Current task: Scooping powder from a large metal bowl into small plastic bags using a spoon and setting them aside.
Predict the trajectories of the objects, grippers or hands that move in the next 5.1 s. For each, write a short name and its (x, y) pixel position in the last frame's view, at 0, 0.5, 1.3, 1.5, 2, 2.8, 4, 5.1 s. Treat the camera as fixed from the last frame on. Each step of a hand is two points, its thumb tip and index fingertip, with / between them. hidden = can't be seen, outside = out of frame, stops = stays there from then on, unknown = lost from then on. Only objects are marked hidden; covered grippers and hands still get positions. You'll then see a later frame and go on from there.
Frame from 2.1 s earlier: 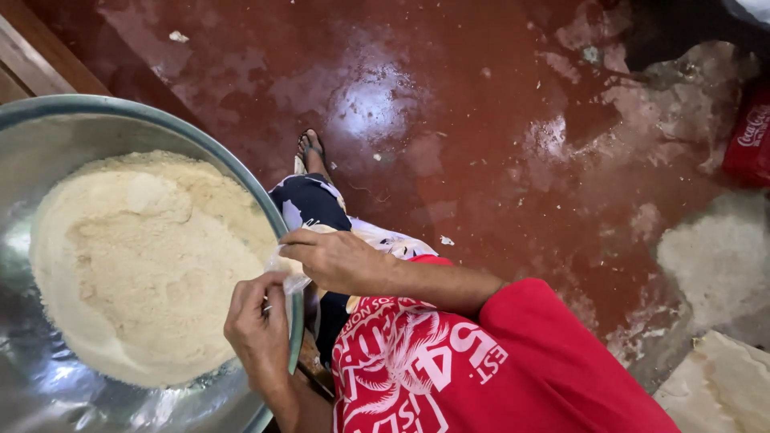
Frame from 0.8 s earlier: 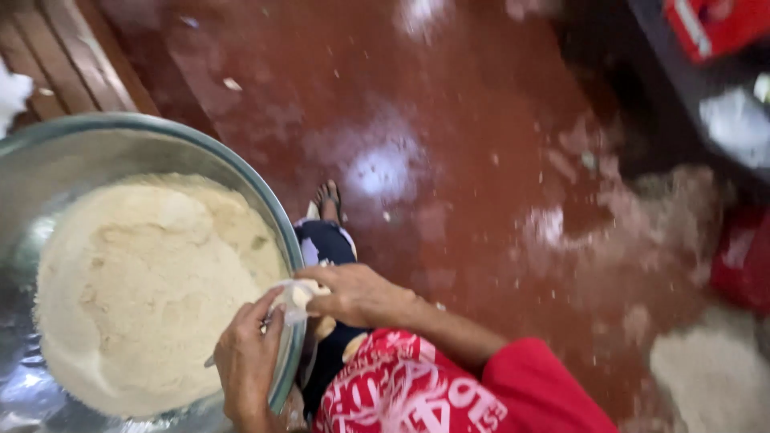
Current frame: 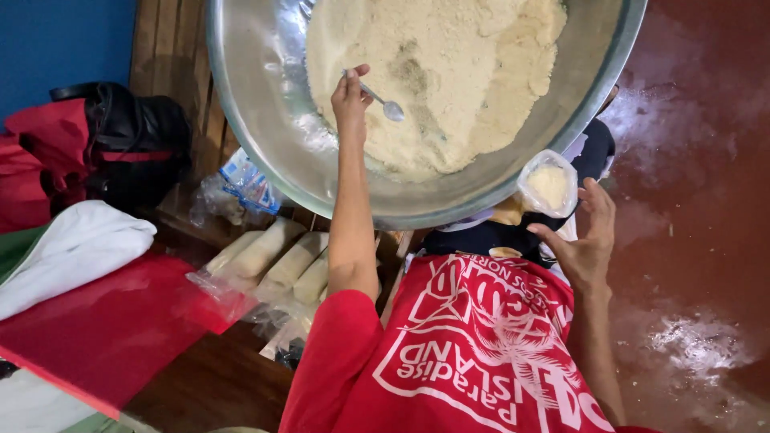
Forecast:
metal spoon: (374, 96) (391, 96) (436, 99) (478, 117) (533, 182) (398, 91) (530, 157) (400, 85)
left hand: (351, 71)/(368, 71) (377, 90)/(379, 89) (403, 70)/(413, 71) (453, 85)/(461, 84) (519, 176)/(523, 173) (384, 88)/(388, 87) (521, 150)/(526, 146) (387, 82)/(388, 80)
right hand: (534, 227)/(590, 181) (569, 225)/(593, 203) (558, 209)/(556, 190) (555, 206)/(555, 190) (571, 213)/(567, 199) (589, 229)/(604, 212) (575, 194)/(572, 192) (591, 225)/(603, 213)

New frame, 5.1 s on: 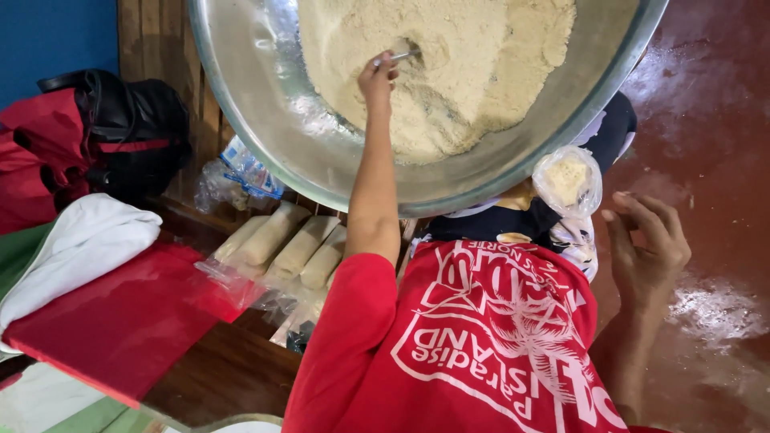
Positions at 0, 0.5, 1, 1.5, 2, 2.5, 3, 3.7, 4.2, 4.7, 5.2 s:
metal spoon: (401, 57) (408, 44) (476, 81) (406, 61) (373, 52) (406, 67) (419, 49) hidden hidden (401, 35) (401, 57)
small clear plastic bag of powder: (567, 182) (567, 182) (565, 168) (576, 170) (564, 179) (564, 179) (568, 172) (586, 169) (586, 172) (571, 177) (571, 177)
left hand: (386, 54)/(388, 51) (378, 37)/(384, 34) (443, 48)/(453, 43) (543, 185)/(554, 180) (348, 47)/(352, 46) (392, 65)/(395, 63) (383, 38)/(391, 35) (565, 193)/(578, 184) (570, 205)/(580, 190) (368, 35)/(371, 27) (390, 62)/(390, 55)
right hand: (606, 210)/(620, 198) (574, 180)/(623, 185) (596, 162)/(607, 165) (602, 169)/(616, 176) (609, 185)/(638, 182) (620, 204)/(641, 209) (579, 192)/(583, 169) (588, 185)/(606, 159) (593, 183)/(610, 158) (594, 196)/(620, 167) (617, 207)/(651, 189)

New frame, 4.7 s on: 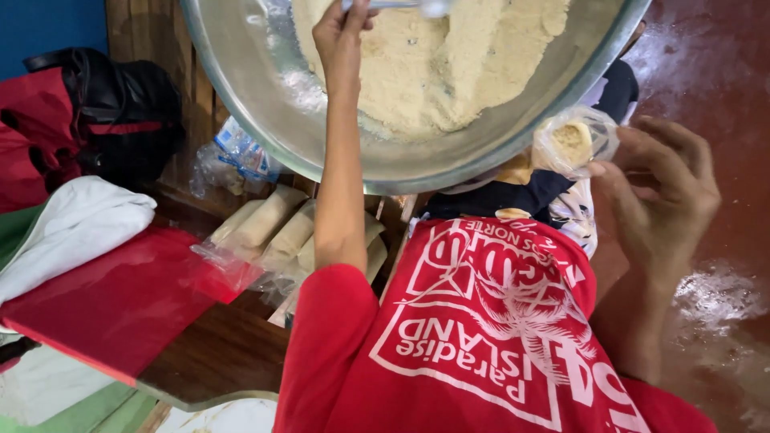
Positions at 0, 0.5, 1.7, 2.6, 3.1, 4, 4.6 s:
metal spoon: (397, 5) (398, 36) hidden (485, 137) hidden hidden hidden
small clear plastic bag of powder: (571, 143) (571, 143) (582, 148) (581, 153) (577, 160) (597, 152) (582, 163)
left hand: (362, 5)/outside (386, 40)/(386, 33) (558, 150)/(572, 146) (435, 137)/(439, 142) (575, 153)/(560, 133) (584, 137)/(582, 125) (582, 142)/(584, 132)
right hand: (594, 164)/(622, 132) (618, 176)/(653, 156) (580, 184)/(579, 179) (539, 206)/(588, 117) (580, 167)/(605, 144) (606, 152)/(627, 152) (596, 152)/(603, 154)

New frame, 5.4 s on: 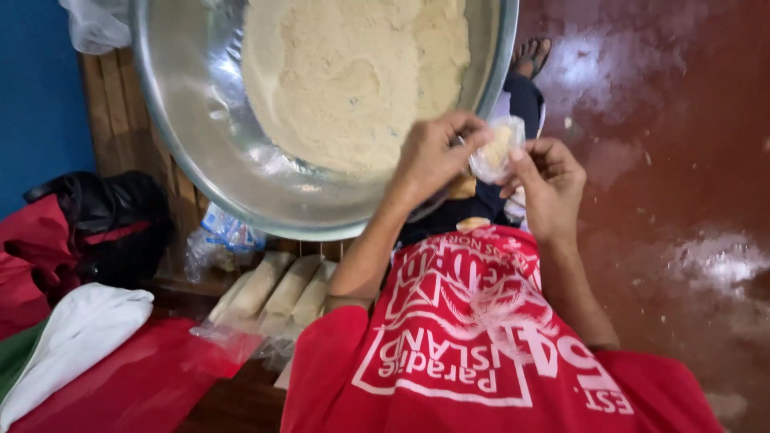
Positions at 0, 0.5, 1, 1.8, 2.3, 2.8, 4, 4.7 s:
metal spoon: hidden hidden hidden (312, 118) (337, 110) (341, 98) (454, 123) (433, 136)
left hand: (488, 140)/(488, 132) (484, 142)/(486, 135) (488, 141)/(483, 130) (277, 100)/(291, 95) (317, 109)/(317, 107) (318, 97)/(321, 95) (441, 112)/(445, 109) (406, 136)/(409, 134)
right hand: (517, 152)/(520, 151) (529, 145)/(527, 146) (523, 149)/(526, 147) (517, 158)/(522, 155) (530, 155)/(536, 159) (520, 154)/(546, 147) (510, 146)/(534, 143) (521, 150)/(537, 145)

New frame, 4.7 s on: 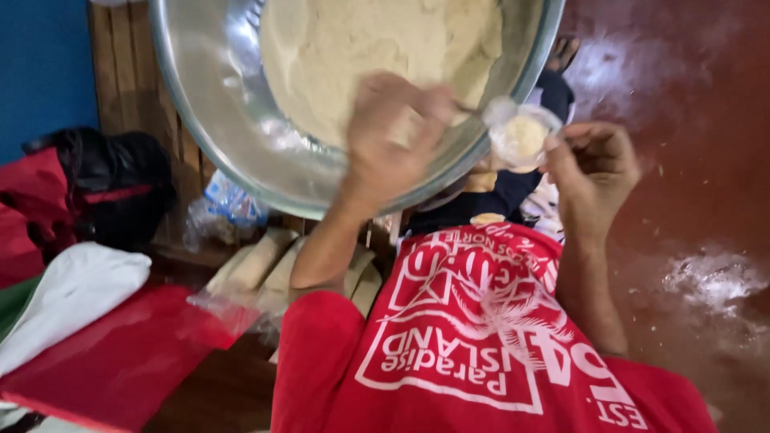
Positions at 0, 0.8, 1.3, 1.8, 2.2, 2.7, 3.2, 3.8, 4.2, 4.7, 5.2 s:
metal spoon: (469, 109) (371, 78) (366, 72) (378, 88) (364, 75) (420, 55) (521, 124) (364, 86) (373, 77) (370, 55) (426, 67)
small clear plastic bag of powder: (522, 137) (535, 151) (528, 140) (530, 142) (529, 136) (522, 134) (523, 137) (528, 137) (532, 141) (520, 132) (516, 131)
left hand: (441, 107)/(444, 105) (351, 78)/(353, 76) (345, 71)/(347, 71) (361, 85)/(362, 85) (348, 72)/(350, 69) (375, 18)/(379, 6) (510, 141)/(520, 130) (340, 80)/(344, 83) (358, 76)/(359, 76) (340, 48)/(344, 46) (388, 34)/(392, 32)
right hand: (551, 136)/(569, 132) (515, 175)/(556, 137) (503, 168)/(541, 125) (504, 167)/(540, 133) (502, 162)/(539, 124) (502, 160)/(535, 124) (506, 159)/(539, 126) (506, 161)/(543, 125) (509, 160)/(543, 127) (516, 164)/(563, 118) (520, 156)/(521, 149)

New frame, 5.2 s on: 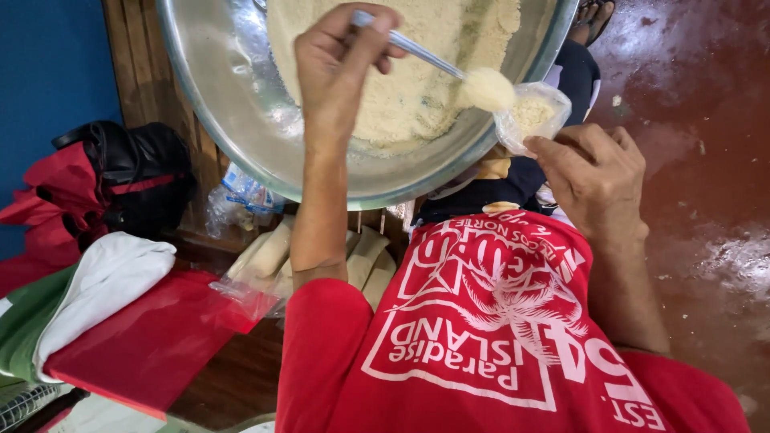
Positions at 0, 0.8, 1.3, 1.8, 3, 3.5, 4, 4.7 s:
metal spoon: (428, 57) (436, 116) (362, 117) (376, 118) (335, 64) (371, 50) (377, 48) (374, 14)
small clear plastic bag of powder: (531, 119) (533, 124) (532, 115) (532, 115) (547, 108) (548, 123) (520, 108) (511, 104)
left hand: (386, 23)/(392, 20) (400, 120)/(407, 118) (340, 122)/(348, 110) (356, 99)/(368, 90) (309, 60)/(318, 61) (356, 54)/(366, 54) (359, 42)/(367, 45) (323, 3)/(342, 11)
right hand: (534, 146)/(536, 138) (546, 158)/(555, 130) (548, 159)/(577, 116) (553, 156)/(570, 123) (499, 147)/(557, 95) (492, 153)/(543, 109) (488, 156)/(557, 78) (523, 141)/(519, 113)

